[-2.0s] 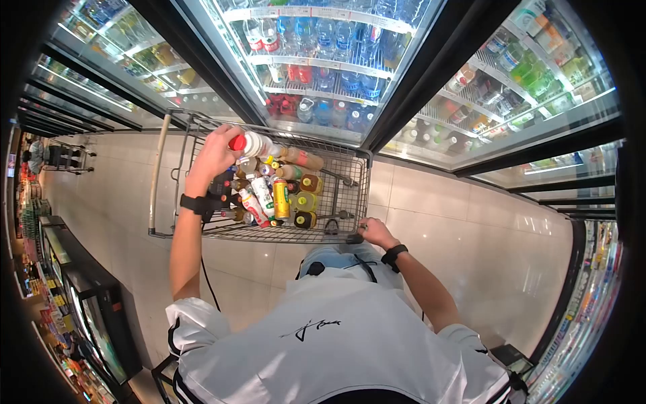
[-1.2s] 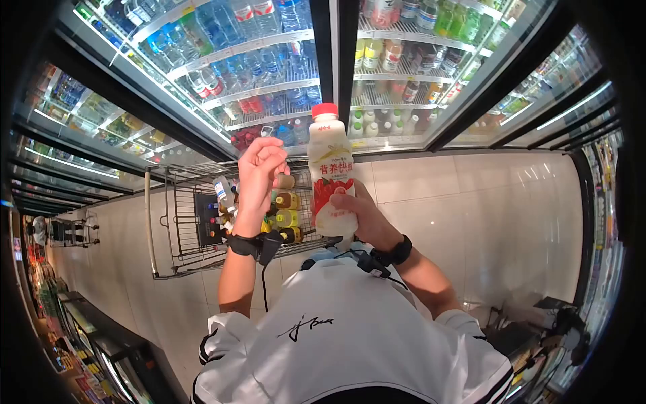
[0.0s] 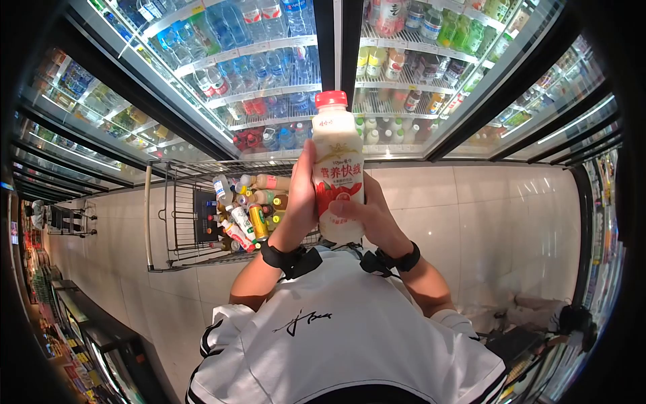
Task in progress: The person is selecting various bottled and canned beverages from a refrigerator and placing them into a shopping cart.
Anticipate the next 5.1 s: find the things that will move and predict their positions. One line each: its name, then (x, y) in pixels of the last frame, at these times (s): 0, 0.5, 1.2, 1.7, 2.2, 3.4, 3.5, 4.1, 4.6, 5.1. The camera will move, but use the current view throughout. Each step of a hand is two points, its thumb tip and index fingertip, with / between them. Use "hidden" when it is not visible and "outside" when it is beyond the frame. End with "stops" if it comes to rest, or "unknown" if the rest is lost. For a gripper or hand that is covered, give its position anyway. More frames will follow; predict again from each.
white drink bottle with red cap: (338, 169) (337, 167) (330, 155) (334, 152) (344, 150) (350, 168) (352, 169) (392, 188) (407, 183) (377, 168)
left hand: (300, 140)/(346, 143) (295, 136)/(338, 135) (292, 126)/(323, 117) (303, 126)/(330, 120) (310, 122)/(334, 118) (346, 125)/(355, 120) (349, 128)/(356, 123) (392, 143)/(391, 134) (409, 141)/(408, 133) (372, 128)/(382, 124)
right hand: (332, 203)/(328, 171) (337, 206)/(328, 168) (339, 193)/(332, 153) (341, 190)/(337, 155) (348, 185)/(346, 152) (350, 206)/(363, 157) (353, 205)/(367, 157) (393, 215)/(389, 174) (408, 211)/(402, 172) (377, 202)/(376, 163)

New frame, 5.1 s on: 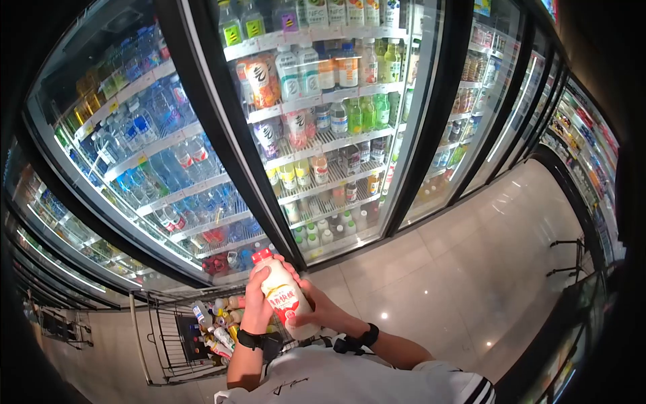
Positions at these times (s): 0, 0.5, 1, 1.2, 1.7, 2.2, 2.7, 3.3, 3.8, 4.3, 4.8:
white drink bottle with red cap: (285, 295) (227, 315) (233, 317) (239, 328) (224, 338) (234, 318) (237, 339) (251, 335) (266, 337) (220, 337) (202, 317)
left hand: (268, 268)/(281, 259) (203, 288)/(227, 289) (215, 294)/(227, 294) (227, 308)/(233, 308) (212, 316)/(219, 318) (220, 304)/(225, 303) (231, 334)/(226, 327) (239, 323)/(238, 324) (244, 314)/(250, 323) (210, 338)/(208, 345) (208, 327)/(207, 331)
right hand: (290, 321)/(290, 288) (240, 339)/(243, 313) (240, 337)/(242, 313) (248, 344)/(246, 323) (240, 346)/(235, 327) (242, 336)/(246, 316) (252, 350)/(251, 333) (261, 340)/(262, 326) (279, 341)/(277, 327) (269, 321)/(265, 320) (251, 329)/(254, 332)

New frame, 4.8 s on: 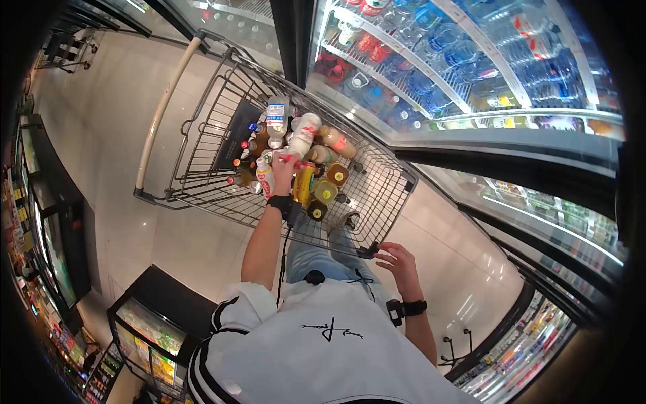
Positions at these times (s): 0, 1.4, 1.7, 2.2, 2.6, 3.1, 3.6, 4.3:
clear bottle with blue and white label: (277, 118) (271, 115) (277, 142) (429, 345) (467, 324) (469, 331) (466, 336) (469, 339)
left hand: (294, 151)/(286, 154) (277, 125)/(274, 134) (274, 140)/(264, 132) (465, 344)/(465, 313) (496, 305)/(497, 291) (496, 308)/(500, 299) (492, 314)/(496, 306) (488, 332)/(494, 312)
right hand: (393, 246)/(384, 242) (385, 238)/(376, 234) (392, 240)/(381, 235) (408, 355)/(404, 319) (440, 357)/(465, 317) (443, 362)/(479, 326) (440, 367)/(476, 331) (443, 369)/(481, 334)

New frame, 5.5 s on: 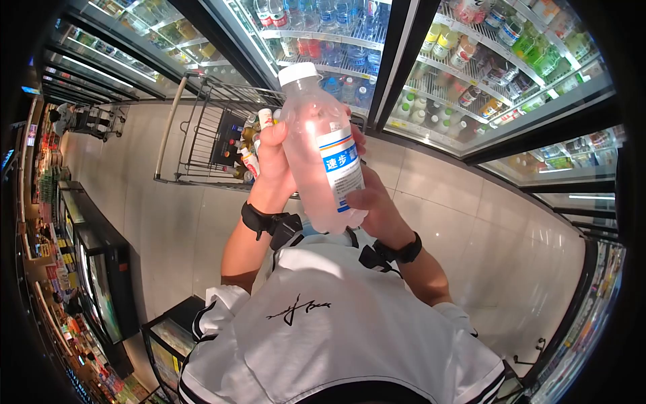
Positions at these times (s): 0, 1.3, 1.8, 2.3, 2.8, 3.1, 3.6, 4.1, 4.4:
clear bottle with blue and white label: (322, 151) (294, 102) (312, 120) (291, 116) (304, 82) (429, 29) (505, 22) (503, 25) (497, 24)
glass refrigerator door with black frame: (500, 66) (500, 66) (500, 66) (509, 31) (526, 58) (580, 161) (572, 223) (560, 223) (565, 214)
left hand: (263, 120)/(350, 106) (261, 60)/(282, 52) (315, 89)/(301, 76) (292, 106)/(280, 89) (305, 74)/(298, 53) (447, 20)/(444, 1) (512, 27)/(515, 18) (515, 24)/(512, 11) (510, 12)/(505, 1)
right hand: (346, 193)/(321, 152) (264, 151)/(289, 102) (319, 151)/(321, 103) outside (454, 33)/(467, 20) (516, 187)/(524, 170) (519, 302)/(531, 307) (522, 326)/(520, 328) (535, 311)/(533, 313)

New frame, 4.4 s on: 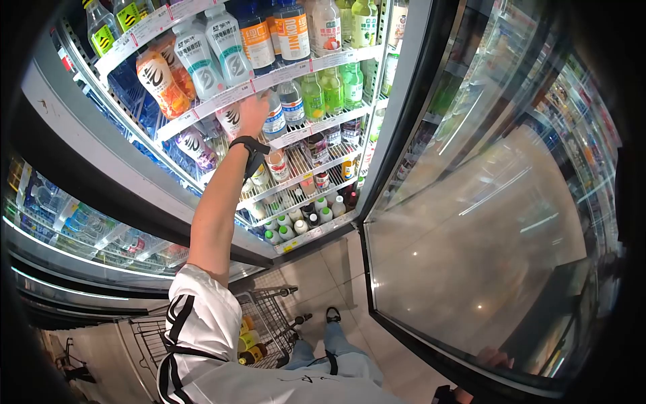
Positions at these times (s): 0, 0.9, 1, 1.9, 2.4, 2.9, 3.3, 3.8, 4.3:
wire shopping cart: (232, 331) (232, 331) (232, 331) (232, 331) (232, 331) (232, 331) (219, 335) (235, 343) (259, 346)
glass refrigerator door with black frame: (485, 202) (490, 193) (477, 197) (280, 187) (280, 154) stops
left hand: (268, 90)/(257, 80) (296, 267)/(289, 264) (280, 306)/(276, 306) (216, 378)/(216, 381) (217, 377)/(218, 379) (229, 379)/(229, 379) (236, 380)/(231, 379) (262, 385)/(256, 383) outside/(260, 399)
right hand: (496, 356)/(493, 361) (472, 383)/(476, 370) (452, 389)/(449, 372) (158, 218)/(173, 210) (258, 322)/(255, 303) (280, 352)/(286, 347) (290, 353)/(295, 354) (321, 354)/(322, 352) (347, 348)/(351, 345)

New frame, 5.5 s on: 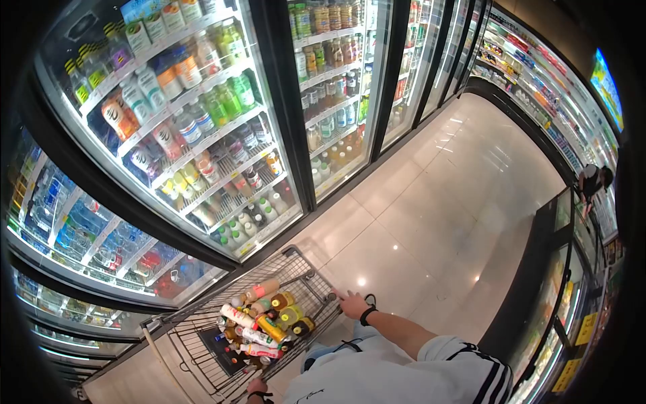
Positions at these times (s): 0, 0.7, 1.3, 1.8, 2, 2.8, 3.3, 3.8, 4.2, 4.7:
wire shopping cart: (252, 328) (269, 311) (286, 294) (304, 267) (314, 259) (339, 227) (350, 228) (356, 236) (349, 225) (350, 222)
left hand: (269, 379)/(267, 376) (307, 351)/(295, 353) (327, 331)/(314, 328) (348, 301)/(330, 306) (359, 287)/(341, 296) (352, 274)/(346, 281) (356, 267)/(354, 274) (352, 268)/(354, 278) (358, 269)/(355, 277) (367, 263)/(360, 273)
right hand: (350, 303)/(347, 297) (368, 283)/(363, 279) (382, 264)/(377, 258) (403, 234)/(390, 233) (410, 223)/(397, 223) (424, 204)/(411, 197) (424, 213)/(415, 201) (422, 220)/(419, 202) (422, 215)/(420, 202) (430, 204)/(420, 201)

